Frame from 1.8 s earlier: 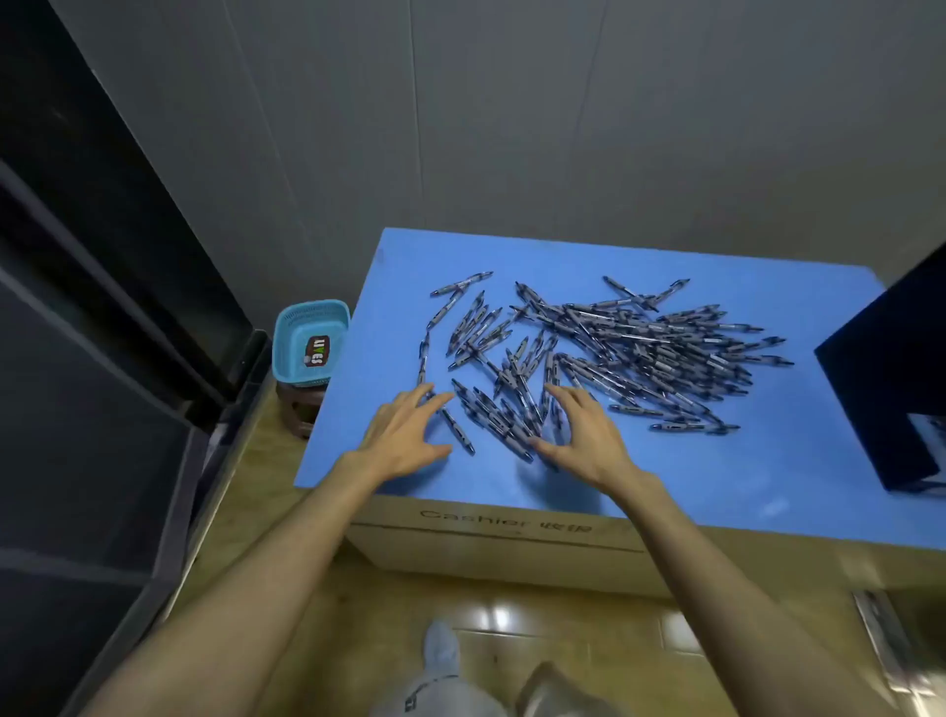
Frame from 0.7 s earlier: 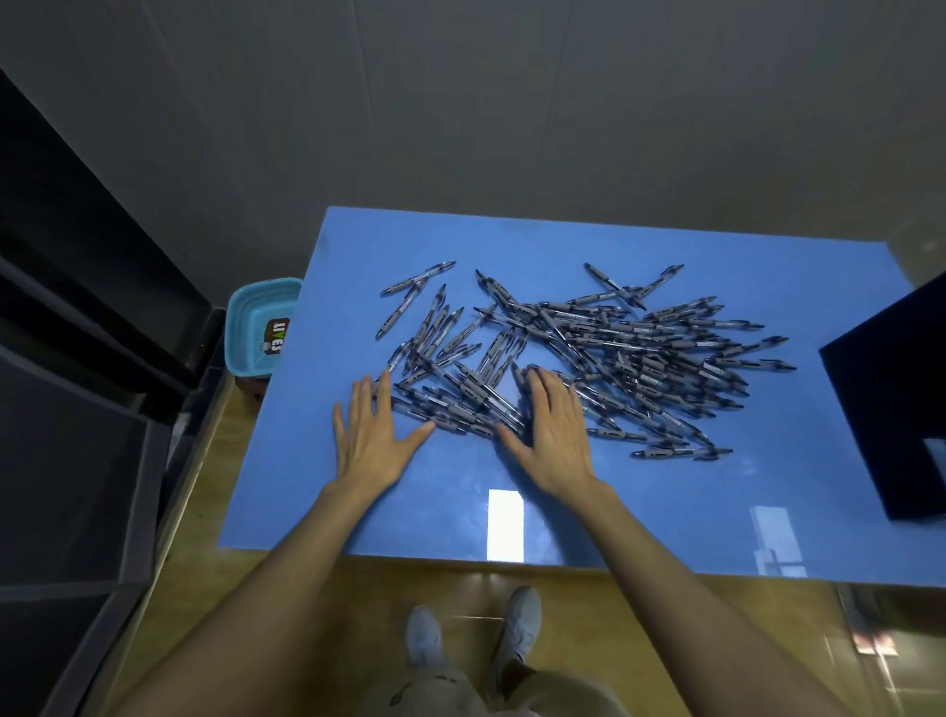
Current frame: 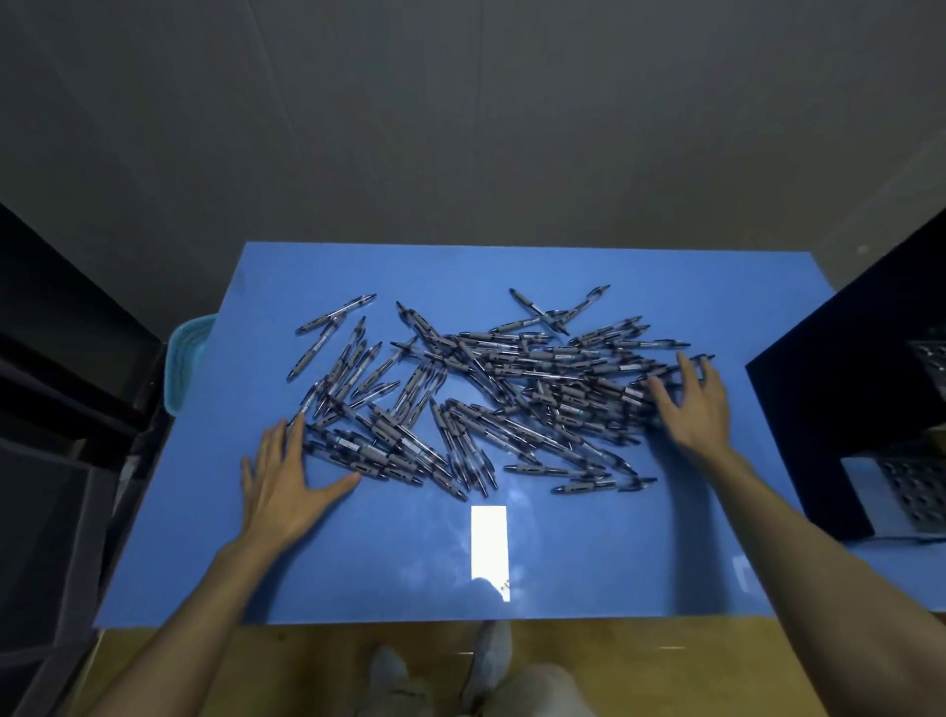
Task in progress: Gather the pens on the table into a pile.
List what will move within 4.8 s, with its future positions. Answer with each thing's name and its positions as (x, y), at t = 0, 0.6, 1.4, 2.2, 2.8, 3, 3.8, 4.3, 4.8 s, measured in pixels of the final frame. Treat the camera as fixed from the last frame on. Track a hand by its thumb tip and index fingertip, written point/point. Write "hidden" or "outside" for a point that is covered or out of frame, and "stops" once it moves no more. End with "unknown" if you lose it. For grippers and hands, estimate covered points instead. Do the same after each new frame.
pile of black pens: (495, 392) (479, 393) (421, 399) (425, 404) (404, 398) (398, 394) (402, 394) (394, 393) (369, 391)
left hand: (355, 471)/(297, 416) (362, 470)/(314, 410) (344, 470)/(300, 408) (347, 487)/(315, 420) (312, 495)/(299, 433) (354, 536)/(308, 437) (343, 501)/(331, 424) (378, 503)/(332, 404) (353, 491)/(303, 397)
right hand: (653, 379)/(683, 356) (594, 385)/(618, 367) (491, 406)/(520, 386) (540, 487)/(579, 452) (433, 454)/(484, 423) (421, 447)/(474, 421) (459, 404)/(495, 377) (446, 413)/(481, 390) (417, 415)/(449, 389)

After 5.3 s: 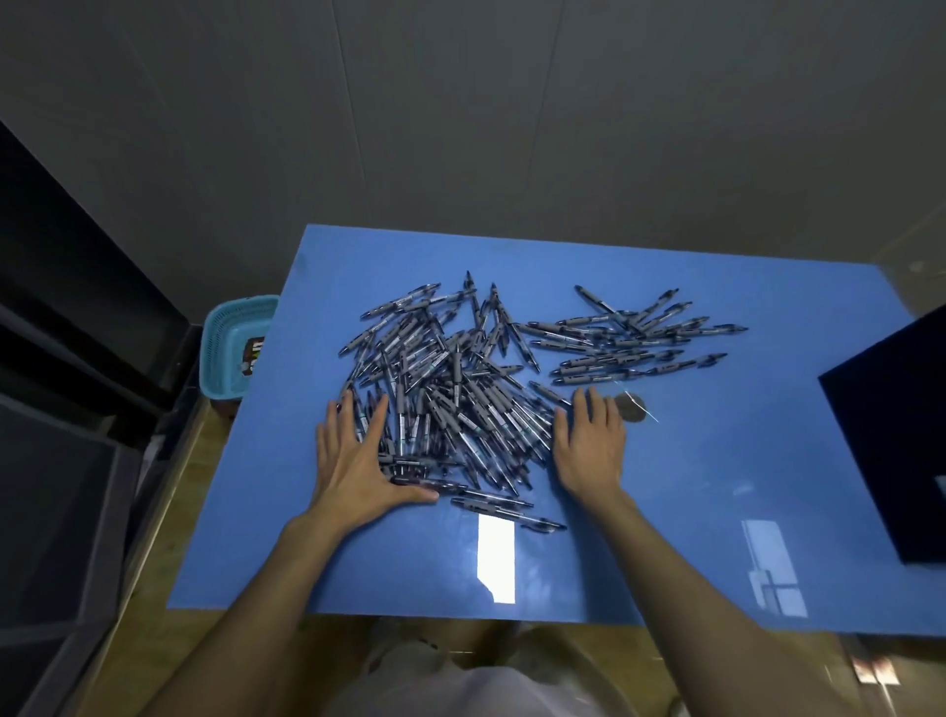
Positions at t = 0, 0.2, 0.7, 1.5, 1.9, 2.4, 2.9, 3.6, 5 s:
left hand: (441, 490)/(378, 392) (446, 488)/(379, 391) (444, 493)/(385, 384) (441, 492)/(385, 382) (431, 487)/(369, 380) (413, 481)/(365, 386) (447, 583)/(462, 491) (470, 521)/(465, 447) (430, 483)/(393, 404)
right hand: (564, 410)/(584, 394) (600, 392)/(612, 372) (650, 320)/(662, 295) (610, 348)/(620, 333) (543, 372)/(560, 356) (500, 389)/(525, 372) (648, 405)/(658, 398) (556, 415)/(574, 389) (535, 299)/(549, 290)

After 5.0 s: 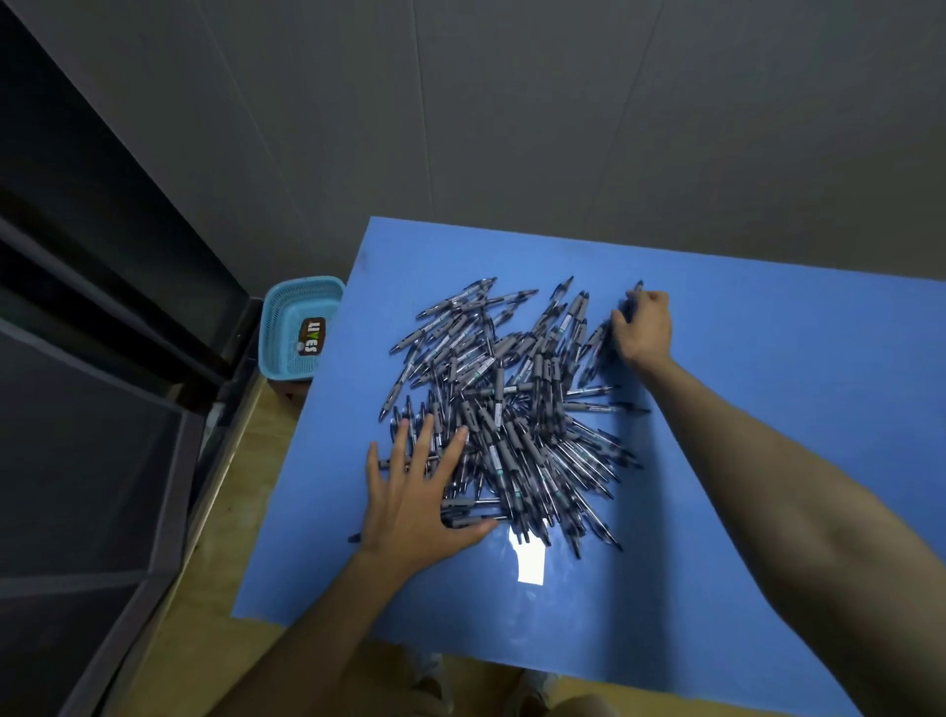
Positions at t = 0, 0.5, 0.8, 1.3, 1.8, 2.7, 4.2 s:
left hand: (495, 518)/(459, 427) (495, 517)/(458, 427) (495, 516)/(457, 427) (493, 516)/(456, 430) (494, 514)/(453, 423) (450, 508)/(415, 440) (433, 311)/(439, 309)
right hand: (615, 315)/(630, 304) (599, 336)/(600, 320) (563, 365)/(558, 357) (462, 311)/(462, 287) (467, 337)/(470, 324) (563, 327)/(568, 327) (566, 351)/(585, 329)

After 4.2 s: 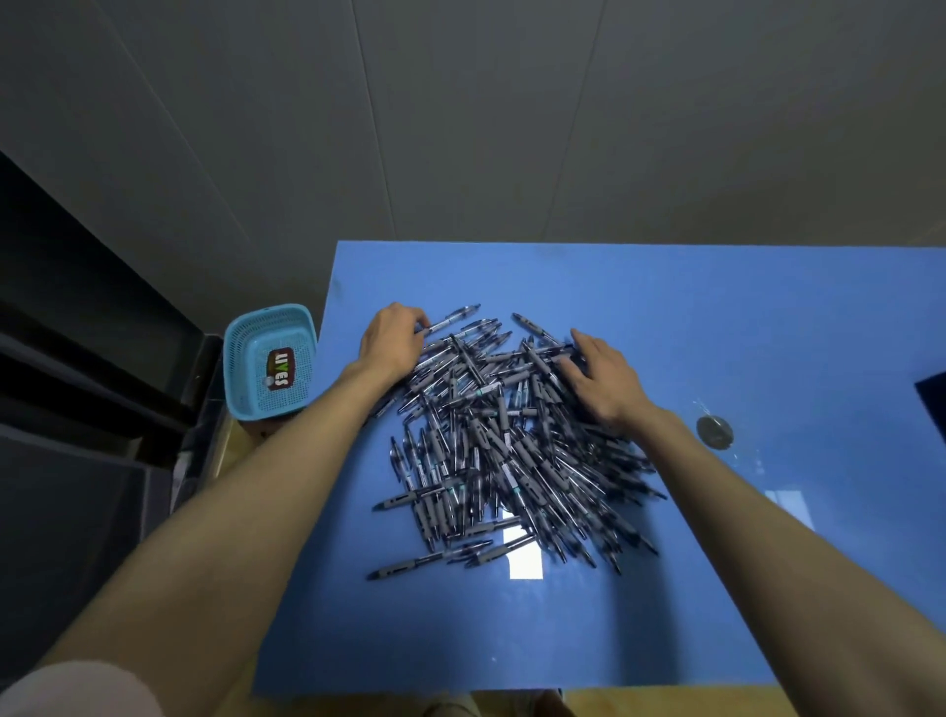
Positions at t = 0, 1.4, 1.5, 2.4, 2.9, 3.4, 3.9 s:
pile of black pens: (506, 436) (495, 461) (502, 464) (511, 480) (515, 492) stops
handful of black pens: hidden hidden hidden (466, 553) (481, 567) (490, 556) (501, 557)
left hand: (419, 332)/(424, 329) (429, 482)/(429, 460) (430, 492)/(427, 463) (444, 567)/(417, 550) (466, 570)/(452, 568) (498, 576)/(479, 552) (505, 575)/(497, 526)
right hand: (561, 357)/(574, 331) (551, 466)/(555, 427) (552, 479)/(554, 439) (591, 523)/(590, 482) (606, 528)/(605, 488) (627, 538)/(628, 499) (622, 534)/(621, 494)

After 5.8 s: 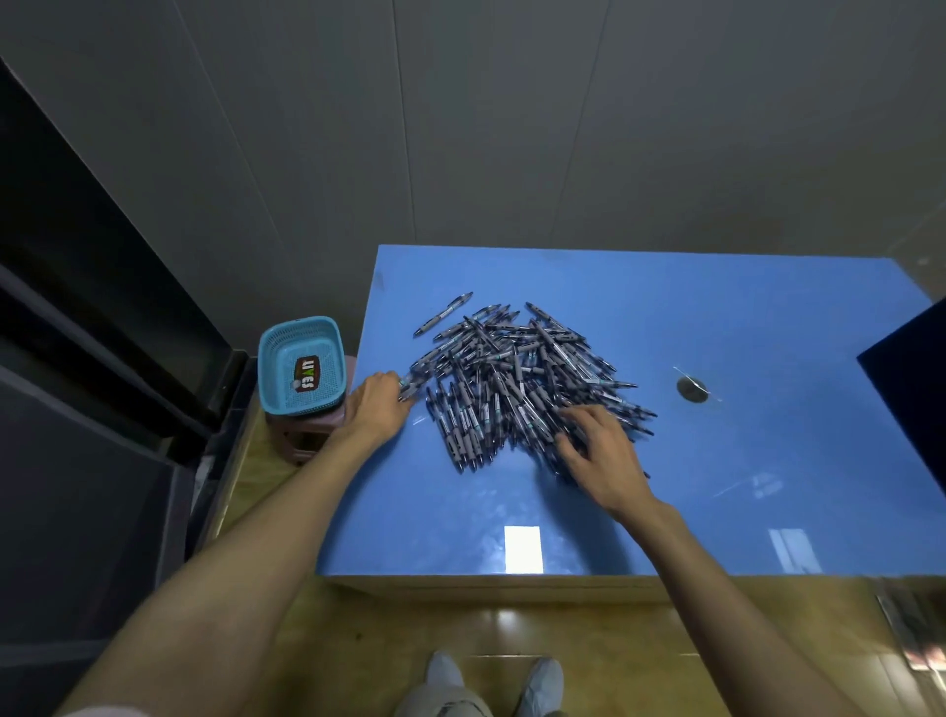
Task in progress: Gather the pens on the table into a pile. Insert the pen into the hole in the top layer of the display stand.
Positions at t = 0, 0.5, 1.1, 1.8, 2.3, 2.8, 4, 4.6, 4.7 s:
handful of black pens: (405, 387) (385, 401) (385, 419) (625, 349) outside outside outside outside outside
left hand: (414, 394)/(394, 397) (393, 416)/(388, 410) (406, 423)/(399, 424) (640, 371)/(630, 390) outside/(944, 459) outside outside outside outside
right hand: (561, 437)/(564, 413) (530, 426)/(534, 403) (541, 439)/(543, 416) (766, 428)/(771, 404) outside outside outside outside outside

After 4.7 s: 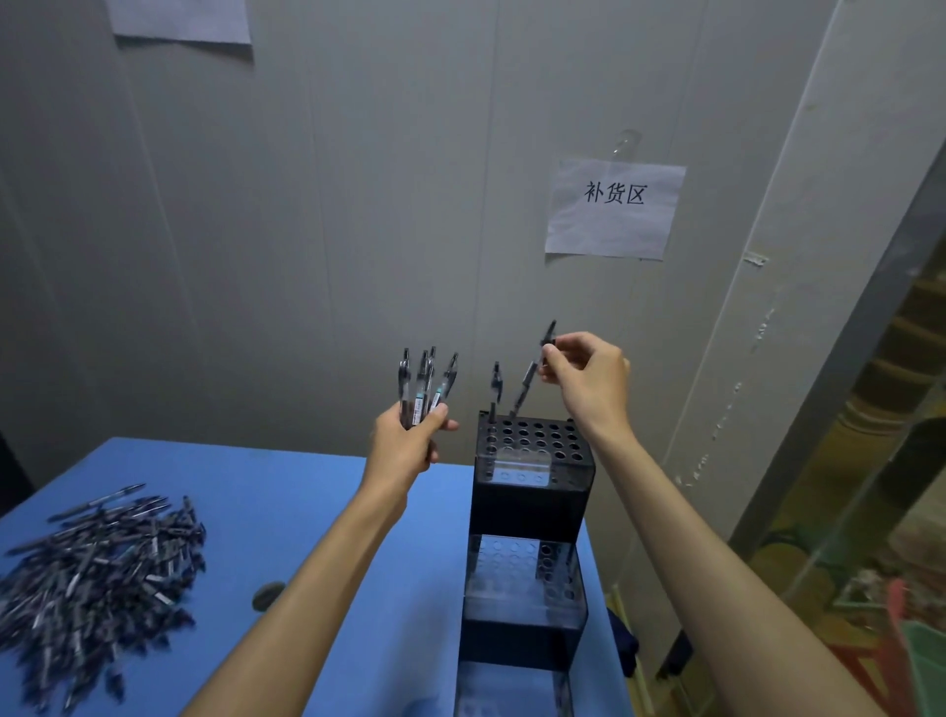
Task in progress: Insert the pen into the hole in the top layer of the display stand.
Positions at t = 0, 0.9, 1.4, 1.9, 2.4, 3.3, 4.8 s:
handful of black pens: (423, 390) (436, 388) (465, 382) (442, 387) (430, 383) (471, 382) (455, 377)
black gel pen: (534, 370) (513, 394) stops
black gel pen: hidden (471, 379) (509, 375) (546, 369) (534, 381) (527, 397) (527, 397)
black gel pen: hidden hidden hidden hidden (453, 371) (516, 377) (544, 396)
left hand: (439, 405)/(439, 409) (461, 403)/(462, 403) (491, 395)/(494, 399) (456, 403)/(454, 415) (443, 392)/(452, 396) (500, 399)/(498, 405) (460, 395)/(475, 409)
right hand: (549, 349)/(548, 347) (527, 383)/(530, 374) (523, 369)/(521, 367) (562, 350)/(559, 349) (542, 366)/(538, 362) (540, 367)/(538, 377) (548, 388)/(545, 387)

